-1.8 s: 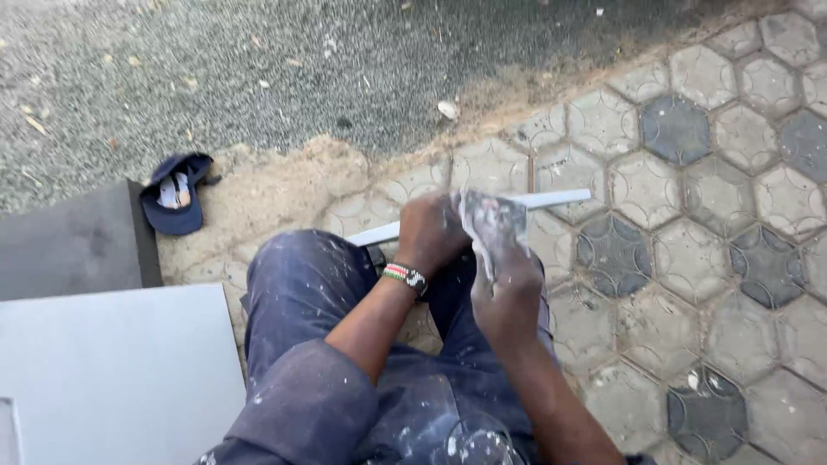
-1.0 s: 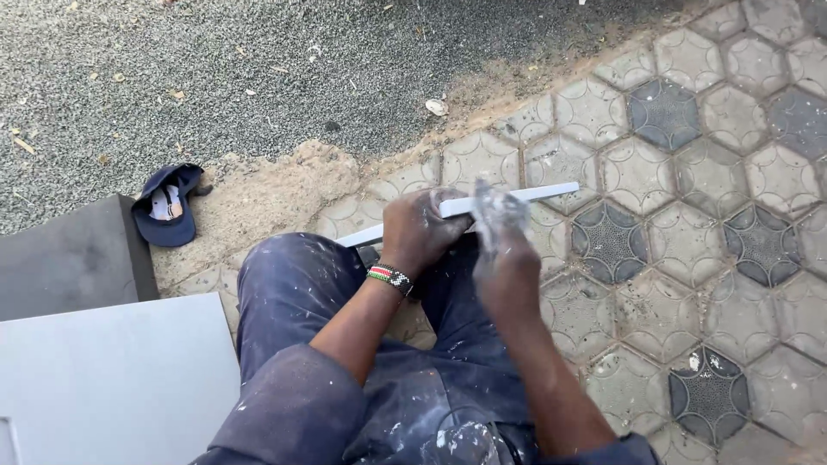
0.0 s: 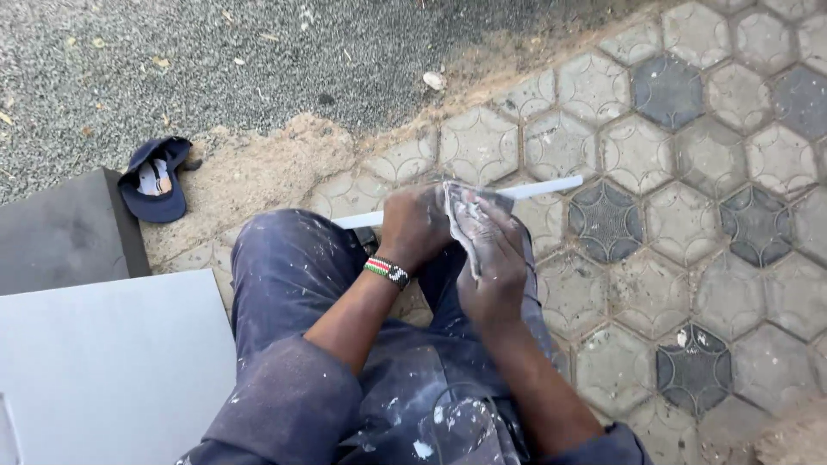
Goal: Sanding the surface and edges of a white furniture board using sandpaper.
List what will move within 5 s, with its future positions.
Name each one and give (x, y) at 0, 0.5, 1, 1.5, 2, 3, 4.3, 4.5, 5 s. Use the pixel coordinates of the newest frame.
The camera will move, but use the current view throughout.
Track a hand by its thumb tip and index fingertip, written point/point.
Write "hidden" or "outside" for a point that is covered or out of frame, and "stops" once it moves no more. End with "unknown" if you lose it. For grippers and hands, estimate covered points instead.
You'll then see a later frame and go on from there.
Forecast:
white furniture board: (452, 203) (442, 208) (437, 212) (441, 207) (442, 209) (433, 207) (419, 210) (426, 209) (408, 214)
folded sandpaper: (476, 217) (468, 224) (464, 229) (508, 200) (486, 214) (504, 202) (461, 215) (526, 188) (505, 195)
left hand: (452, 217)/(449, 209) (456, 204)/(446, 210) (453, 213)/(441, 203) (450, 217)/(443, 204) (441, 207)/(429, 205) (402, 203)/(402, 208) (408, 203)/(409, 203) (408, 197)/(410, 199) (434, 212)/(437, 198)
right hand: (466, 230)/(461, 219) (473, 241)/(461, 227) (462, 238)/(462, 211) (491, 224)/(490, 212) (477, 235)/(471, 211) (485, 224)/(481, 204) (458, 243)/(455, 236) (507, 208)/(506, 200) (484, 217)/(478, 183)

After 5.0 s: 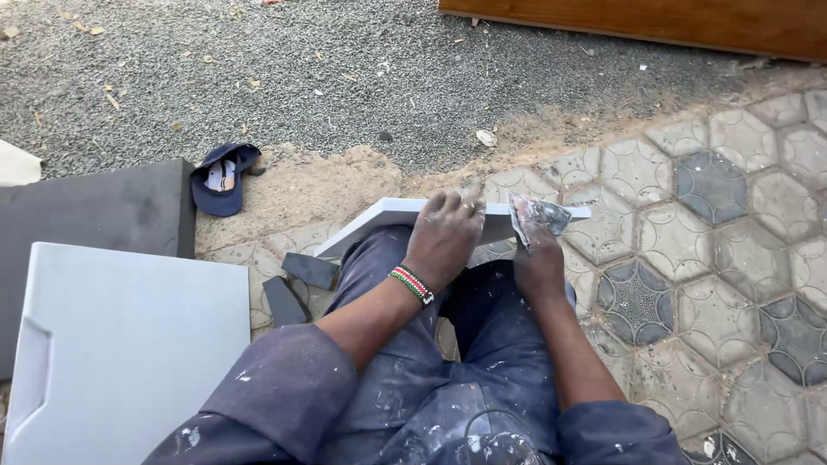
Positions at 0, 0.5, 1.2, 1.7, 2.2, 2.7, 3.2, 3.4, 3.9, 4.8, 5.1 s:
white furniture board: (446, 218) (459, 215) (445, 219) (459, 218) (463, 216) (426, 219) (423, 219) (427, 216) (427, 218) (420, 215) (415, 215)
folded sandpaper: (538, 218) (549, 221) (468, 221) (549, 226) (547, 224) (542, 226) (564, 221) (558, 219) (535, 219) (527, 216) (517, 217)
left hand: (471, 220)/(475, 208) (438, 210)/(396, 165) (443, 212)/(430, 186) (431, 214)/(414, 195) (450, 208)/(445, 204) (443, 219)/(438, 217) (450, 218)/(439, 214) (456, 219)/(442, 211) (458, 219)/(445, 209) (446, 217)/(438, 215) (446, 214)/(437, 214)
right hand: (514, 236)/(514, 204) (516, 226)/(508, 199) (452, 255)/(455, 222) (529, 249)/(528, 234) (523, 241)/(526, 227) (516, 246)/(525, 236) (551, 245)/(547, 237) (538, 245)/(536, 238) (525, 237)/(527, 216) (521, 236)/(516, 224) (513, 239)/(513, 225)

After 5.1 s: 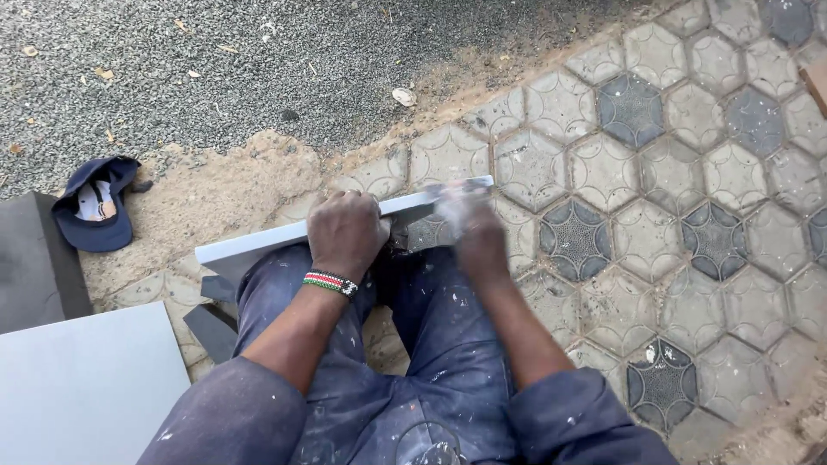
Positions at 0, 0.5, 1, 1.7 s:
folded sandpaper: (456, 204) (441, 213) (458, 201) (454, 211)

